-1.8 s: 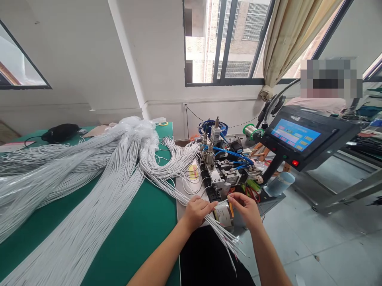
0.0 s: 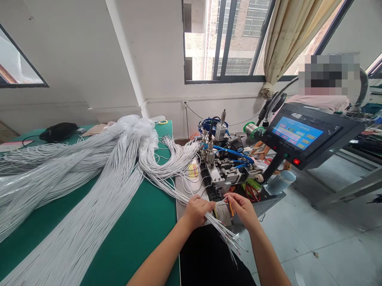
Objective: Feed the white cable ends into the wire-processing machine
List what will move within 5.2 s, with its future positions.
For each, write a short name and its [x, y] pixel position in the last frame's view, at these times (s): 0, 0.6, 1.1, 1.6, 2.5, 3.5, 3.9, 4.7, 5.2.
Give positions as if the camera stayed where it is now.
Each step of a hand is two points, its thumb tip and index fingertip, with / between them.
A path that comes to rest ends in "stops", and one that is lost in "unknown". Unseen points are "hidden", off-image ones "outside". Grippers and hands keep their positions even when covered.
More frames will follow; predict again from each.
white cable: [219, 202] [219, 202] [219, 202] [219, 202] [216, 200] [216, 196] [215, 196] [207, 186] hidden
white cable: hidden hidden hidden hidden hidden hidden hidden [219, 216] [222, 205]
left hand: [212, 208]/[214, 206] [212, 207]/[214, 207] [212, 207]/[214, 206] [212, 207]/[214, 205] [208, 201]/[209, 205] [205, 202]/[212, 198] [205, 202]/[211, 198] [204, 202]/[211, 197] [205, 207]/[216, 202]
right hand: [228, 196]/[223, 196] [227, 197]/[222, 198] [227, 196]/[222, 197] [226, 196]/[222, 197] [227, 195]/[222, 195] [223, 194]/[223, 197] [222, 192]/[225, 198] [228, 209]/[229, 216] [233, 204]/[232, 206]

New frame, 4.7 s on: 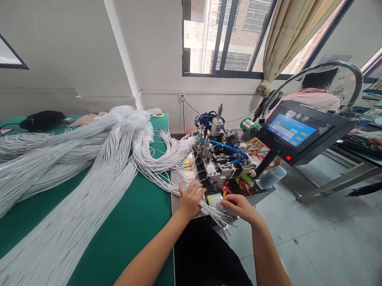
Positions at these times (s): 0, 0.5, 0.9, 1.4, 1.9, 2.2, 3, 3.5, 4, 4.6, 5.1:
white cable: [214, 208] [217, 198] [216, 193] [215, 193] [209, 189] [209, 189] [204, 181] hidden hidden hidden hidden
white cable: hidden hidden hidden hidden hidden hidden hidden hidden [207, 203] [212, 195] [212, 193]
right hand: [223, 202]/[223, 208] [227, 198]/[226, 199] [226, 187]/[223, 185] [225, 186]/[222, 187] [218, 186]/[218, 190] [217, 186]/[220, 191] [220, 194]/[220, 197] [215, 208]/[213, 207] [214, 203]/[211, 202] [217, 191]/[216, 192] [221, 187]/[220, 189]

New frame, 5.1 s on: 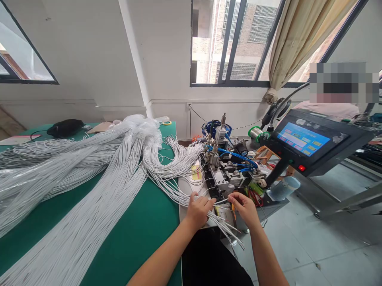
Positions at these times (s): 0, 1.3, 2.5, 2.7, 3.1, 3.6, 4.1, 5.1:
left hand: [208, 205]/[216, 200] [209, 206]/[211, 207] [209, 207]/[221, 196] [210, 206]/[222, 196] [213, 198]/[212, 202] [210, 201]/[214, 202] [212, 201]/[215, 201] [210, 204]/[222, 197]

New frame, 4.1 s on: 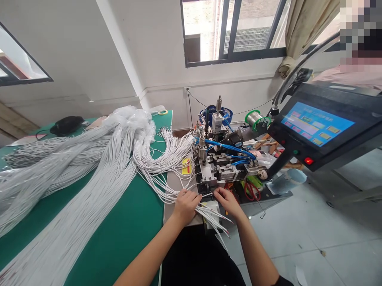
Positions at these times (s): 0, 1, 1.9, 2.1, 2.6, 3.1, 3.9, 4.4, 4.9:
white cable: hidden hidden hidden [211, 212] [213, 203] stops
left hand: [197, 199]/[202, 197] [197, 201]/[210, 193] [196, 202]/[206, 199] [203, 209]/[210, 205] [202, 211]/[209, 203] [202, 209]/[208, 201] stops
right hand: [214, 192]/[216, 198] [215, 193]/[220, 200] [225, 218]/[227, 223] [221, 220]/[217, 211] [222, 199]/[221, 194] [222, 199]/[218, 196] [221, 200]/[219, 198] stops

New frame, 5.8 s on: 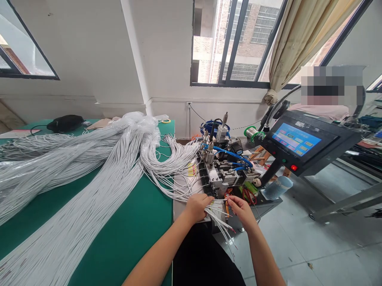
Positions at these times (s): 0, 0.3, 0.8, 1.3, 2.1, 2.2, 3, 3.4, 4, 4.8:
white cable: [219, 199] [219, 199] [218, 198] [218, 198] [219, 198] [219, 197] [213, 194] [213, 194] hidden hidden
left hand: [209, 206]/[214, 199] [208, 206]/[214, 198] [209, 205]/[214, 198] [208, 205]/[213, 198] [208, 205]/[215, 197] [207, 205]/[215, 197] [205, 207]/[212, 194] [206, 205]/[216, 194] [205, 201]/[209, 191] [207, 201]/[212, 198]
right hand: [228, 199]/[225, 200] [227, 199]/[225, 200] [227, 198]/[224, 198] [226, 199]/[224, 199] [228, 199]/[225, 199] [227, 199]/[225, 199] [219, 193]/[221, 198] [218, 191]/[221, 198] [226, 199]/[225, 203] [216, 189]/[217, 194]

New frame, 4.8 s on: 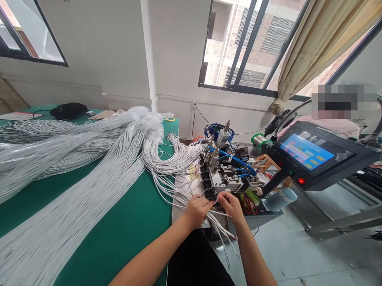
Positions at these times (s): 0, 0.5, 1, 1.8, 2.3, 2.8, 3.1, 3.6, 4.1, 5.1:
white cable: hidden hidden hidden [219, 214] [221, 201] [217, 199] [217, 200] [217, 200] hidden hidden
white cable: hidden hidden hidden hidden hidden hidden hidden hidden [224, 226] [219, 203]
right hand: [219, 196]/[219, 201] [221, 198]/[223, 204] [221, 197]/[221, 205] [229, 212]/[229, 217] [228, 198]/[228, 202] [222, 198]/[222, 202] [221, 199]/[223, 204] [223, 200]/[221, 205] [235, 234]/[235, 237] [227, 200]/[222, 197]

